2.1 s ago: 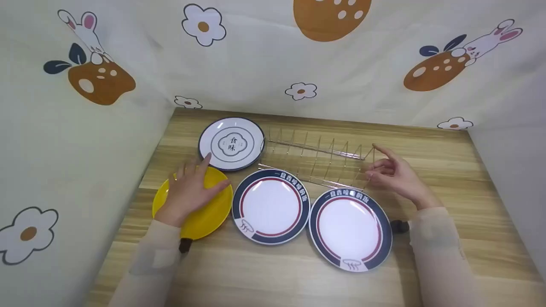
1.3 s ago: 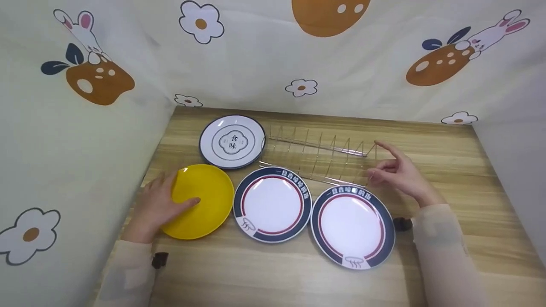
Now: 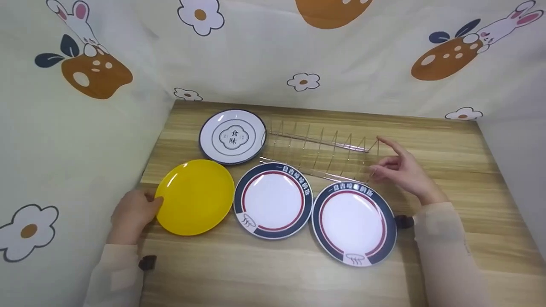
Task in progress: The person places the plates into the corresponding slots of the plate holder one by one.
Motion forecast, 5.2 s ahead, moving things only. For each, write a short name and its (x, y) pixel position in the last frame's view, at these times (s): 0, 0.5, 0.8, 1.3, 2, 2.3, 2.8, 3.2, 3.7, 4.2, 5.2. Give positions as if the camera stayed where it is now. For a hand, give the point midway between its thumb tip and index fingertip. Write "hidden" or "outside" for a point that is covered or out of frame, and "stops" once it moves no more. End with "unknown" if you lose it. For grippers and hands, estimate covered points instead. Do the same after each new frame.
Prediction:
yellow plate: (195, 197) (195, 195) (197, 196) (204, 198) (197, 199) (190, 190) (209, 161) (227, 137) (237, 112) (248, 113) (269, 126)
left hand: (155, 204) (156, 195) (157, 193) (164, 192) (162, 185) (155, 174) (173, 140) (192, 113) (207, 88) (224, 88) (261, 105)

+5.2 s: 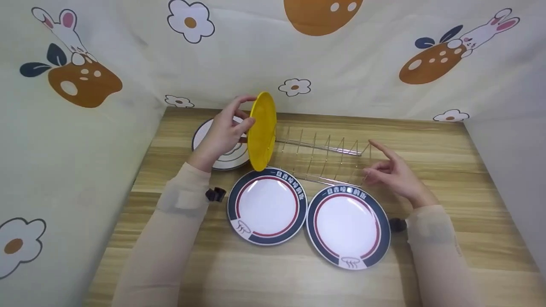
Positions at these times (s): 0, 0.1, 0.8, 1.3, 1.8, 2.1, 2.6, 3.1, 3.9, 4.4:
left hand: (253, 111) (254, 110) (248, 114) (234, 136) (202, 150) (195, 151) (194, 154) (193, 156) (192, 149) (195, 143)

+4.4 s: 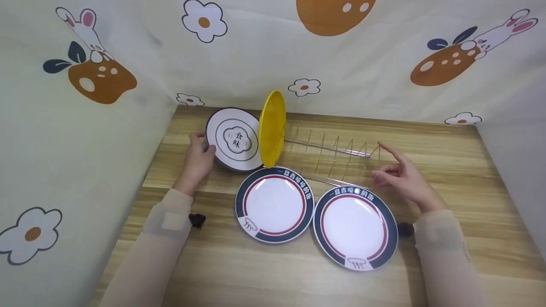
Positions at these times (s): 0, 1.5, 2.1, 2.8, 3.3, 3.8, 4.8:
white plate with black characters: (236, 140) (219, 148) (217, 142) (257, 129) (266, 131) (277, 137) (287, 143)
left hand: (205, 141) (190, 129) (182, 119) (225, 107) (250, 114) (269, 123) (283, 123)

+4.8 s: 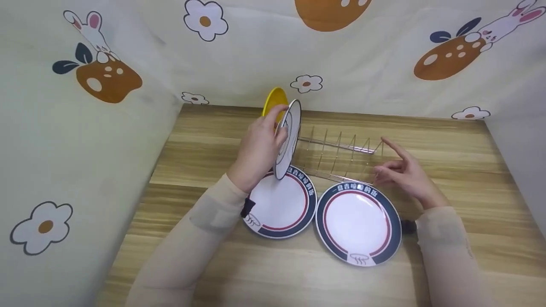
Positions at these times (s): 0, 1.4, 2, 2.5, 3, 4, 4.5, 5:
white plate with black characters: (288, 139) (285, 130) stops
navy-rimmed plate with red ring: (278, 202) (278, 202) (278, 202) (278, 202) (278, 202) (276, 201) (275, 204) (271, 215)
left hand: (284, 119) (277, 132) (252, 158) (240, 169) (241, 177) (245, 188) (243, 190) (241, 194)

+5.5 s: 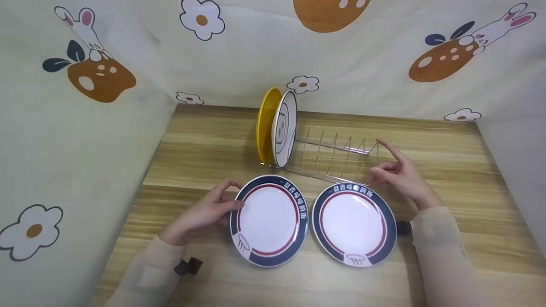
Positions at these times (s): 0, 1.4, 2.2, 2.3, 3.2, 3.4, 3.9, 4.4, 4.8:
navy-rimmed plate with red ring: (269, 221) (278, 176) (278, 143) (280, 143) (298, 139) (300, 140) (302, 138) (303, 134) (301, 133)
left hand: (241, 199) (253, 161) (263, 130) (265, 130) (295, 124) (298, 123) (299, 120) (299, 123) (297, 129)

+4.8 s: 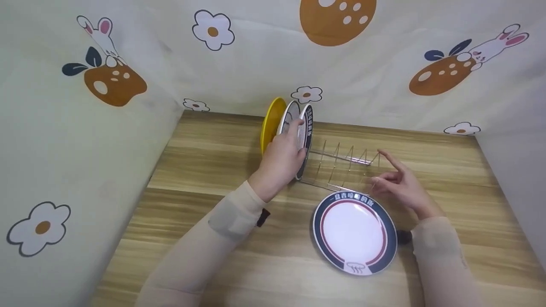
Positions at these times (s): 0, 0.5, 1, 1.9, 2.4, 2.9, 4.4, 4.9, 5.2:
navy-rimmed plate with red ring: (355, 233) (355, 233) (355, 233) (355, 233) (354, 233) (354, 233) (352, 240) (341, 226) (334, 213)
left hand: (300, 137) (300, 166) (301, 202) (317, 220) (318, 223) (318, 222) (324, 219) (318, 206) (310, 191)

